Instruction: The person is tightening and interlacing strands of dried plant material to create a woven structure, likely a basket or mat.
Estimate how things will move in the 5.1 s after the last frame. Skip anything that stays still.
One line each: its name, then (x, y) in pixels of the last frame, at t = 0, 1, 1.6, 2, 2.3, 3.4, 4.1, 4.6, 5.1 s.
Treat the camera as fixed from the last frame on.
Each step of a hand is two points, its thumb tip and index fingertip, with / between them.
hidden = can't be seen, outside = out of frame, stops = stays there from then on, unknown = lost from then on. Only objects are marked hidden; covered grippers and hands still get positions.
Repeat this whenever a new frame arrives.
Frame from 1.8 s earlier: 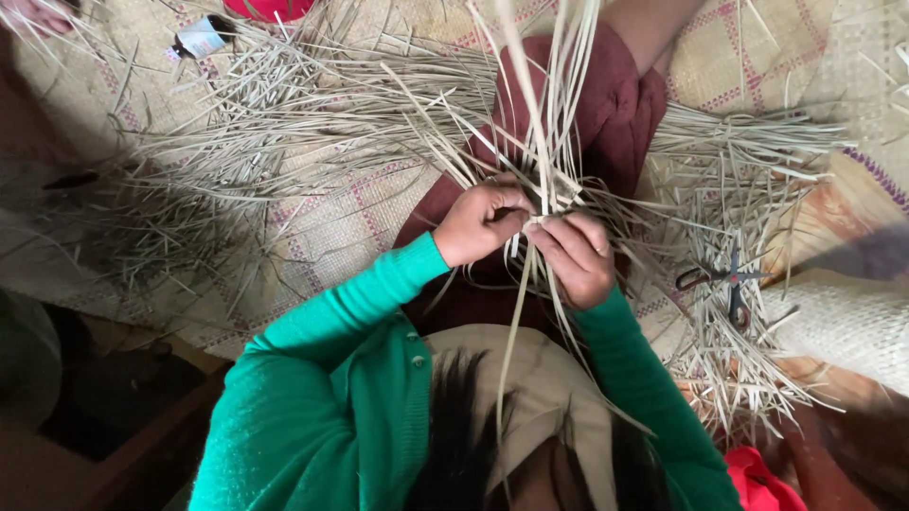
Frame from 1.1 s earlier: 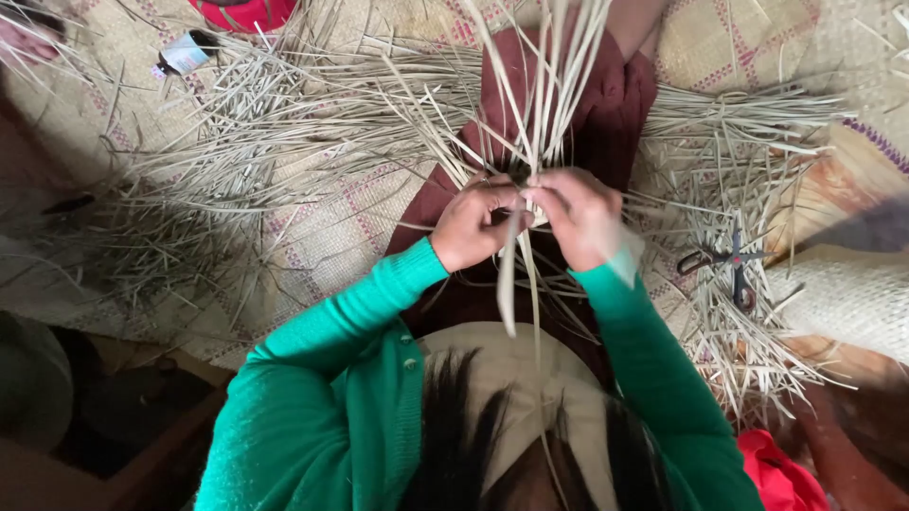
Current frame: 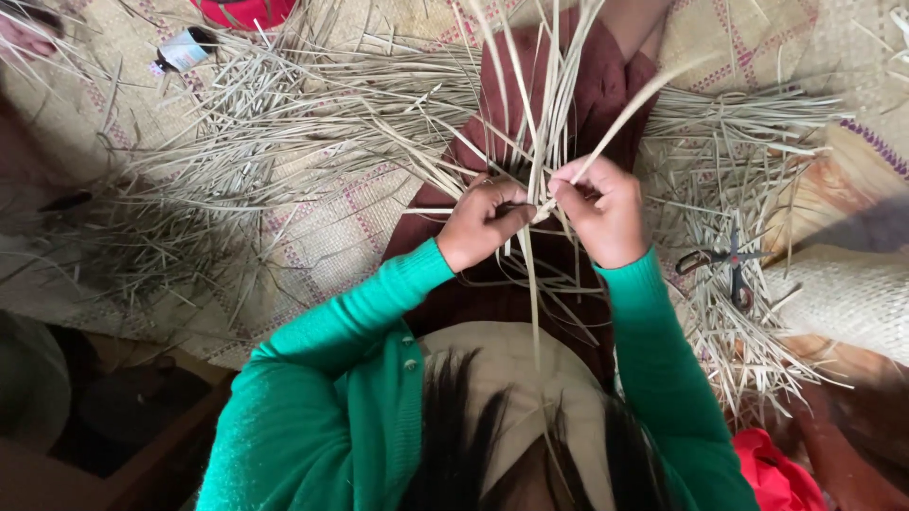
partly woven straw basket with loose strands: (531, 193) (534, 191) (532, 190) (526, 181) (526, 177) (530, 152) (525, 183) (531, 173) (546, 164)
left hand: (533, 212)/(525, 216) (537, 206)/(530, 215) (536, 204)/(530, 213) (532, 194)/(516, 206) (534, 200)/(511, 202) (546, 170)/(540, 149) (534, 228)/(509, 219) (518, 166)/(508, 164) (537, 173)/(537, 177)
right hand: (552, 184)/(553, 176) (559, 219)/(545, 214) (555, 179)/(556, 188) (546, 183)/(559, 187) (522, 232)/(513, 235) (522, 189)/(522, 184) (477, 251)/(485, 255) (506, 237)/(508, 235) (537, 190)/(558, 166)

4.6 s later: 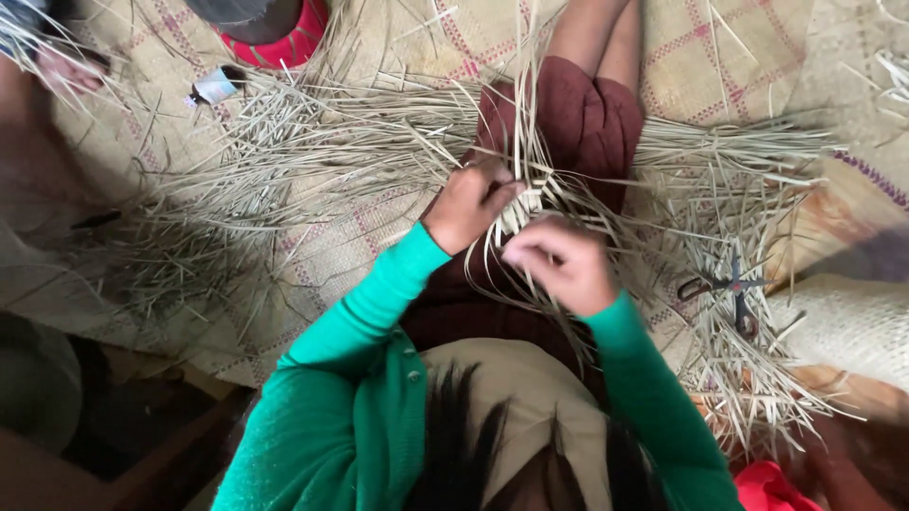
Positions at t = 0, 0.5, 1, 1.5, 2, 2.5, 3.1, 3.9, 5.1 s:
partly woven straw basket with loose strands: (531, 196) (545, 187) (548, 186) (550, 190) (553, 195) (549, 197) (545, 200) (543, 195) (536, 200)
left hand: (519, 190)/(510, 188) (535, 195)/(535, 198) (540, 211)/(543, 214) (541, 211)/(545, 213) (541, 215)/(542, 217) (546, 214)/(548, 216) (550, 231)/(544, 229) (537, 207)/(530, 220) (537, 224)/(531, 226)
right hand: (507, 253)/(509, 251) (537, 213)/(556, 190) (563, 198)/(561, 187) (550, 222)/(547, 227) (555, 245)/(557, 248) (544, 235)/(555, 232) (561, 220)/(554, 215) (547, 220)/(549, 223) (543, 231)/(539, 227)

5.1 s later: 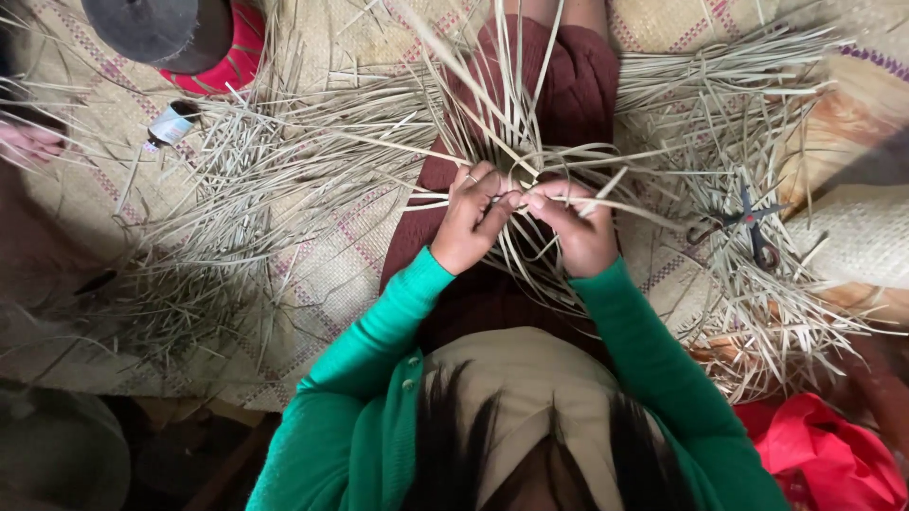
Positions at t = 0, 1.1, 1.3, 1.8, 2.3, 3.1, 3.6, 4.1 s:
partly woven straw basket with loose strands: (514, 170) (520, 170) (526, 160) (526, 161) (537, 157) (496, 182) (511, 153) (506, 146)
left hand: (520, 195)/(515, 199) (528, 185)/(515, 194) (529, 181)/(519, 189) (534, 174)/(520, 177) (557, 167)/(544, 167) (536, 239)/(539, 235) (502, 172)/(495, 169) (508, 172)/(503, 173)
right hand: (528, 201)/(525, 198) (530, 209)/(536, 207) (535, 201)/(545, 192) (537, 190)/(540, 186) (431, 260)/(411, 246) (505, 216)/(509, 186) (529, 184)/(532, 168) (522, 166)/(525, 163)

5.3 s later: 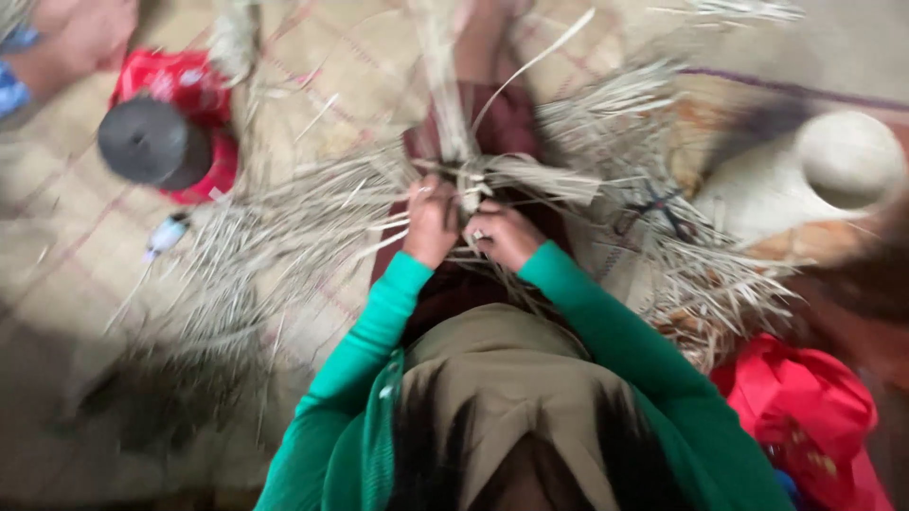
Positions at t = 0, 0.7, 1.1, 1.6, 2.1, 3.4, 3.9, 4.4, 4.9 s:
left hand: (456, 200)/(457, 199) (460, 202)/(456, 207) (459, 208)/(454, 213) (458, 210)/(457, 208) (459, 212)/(459, 212) (452, 202)/(453, 206) (453, 204)/(451, 208) (463, 215)/(451, 222) (454, 219)/(458, 219)
right hand: (471, 247)/(468, 235) (466, 199)/(467, 200) (471, 212)/(466, 213) (477, 226)/(476, 219) (482, 207)/(473, 194) (468, 193)/(473, 188) (470, 205)/(480, 199) (471, 213)/(473, 195) (471, 212)/(464, 198)

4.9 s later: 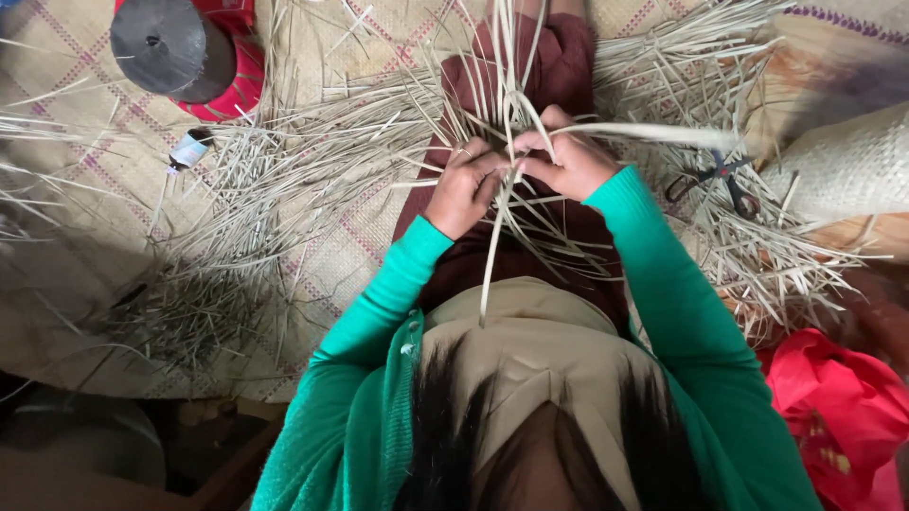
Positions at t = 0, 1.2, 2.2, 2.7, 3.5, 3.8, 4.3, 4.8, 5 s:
left hand: (503, 173)/(507, 172) (494, 163)/(489, 162) (482, 170)/(477, 168) (504, 160)/(496, 145) (505, 171)/(501, 176) (503, 165)/(499, 173) (517, 172)/(505, 162) (505, 162)/(507, 154) (502, 140)/(496, 143)
right hand: (521, 166)/(517, 148) (513, 170)/(515, 159) (504, 174)/(508, 160) (503, 188)/(503, 137) (510, 147)/(507, 144) (507, 150)/(516, 144) (628, 156)/(593, 157) (505, 164)/(508, 148) (495, 181)/(506, 147)

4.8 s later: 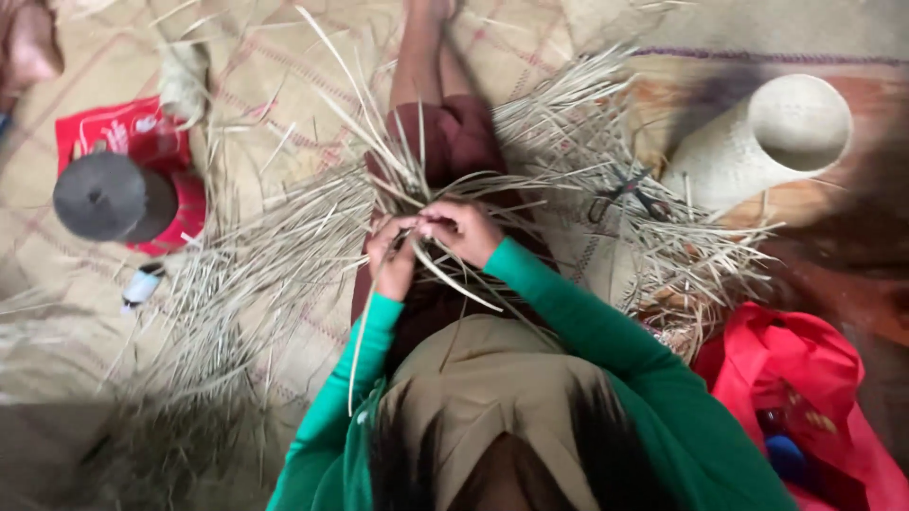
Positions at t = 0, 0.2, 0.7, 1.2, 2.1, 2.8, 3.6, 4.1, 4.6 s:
partly woven straw basket with loose strands: (412, 219) (422, 217) (427, 231) (424, 216) (422, 217) (426, 218) (425, 229) stops
left hand: (424, 230)/(423, 224) (415, 213)/(412, 217) (205, 257)/(199, 243) (433, 238)/(420, 228) (420, 234)/(420, 224) (431, 238)/(427, 239) stops
right hand: (422, 232)/(422, 219) (421, 248)/(422, 218) (431, 251)/(428, 217) (435, 242)/(425, 219) (443, 238)/(432, 229) (432, 238)/(427, 226) (441, 253)/(431, 249) (437, 223)/(432, 229) (456, 248)/(463, 242)

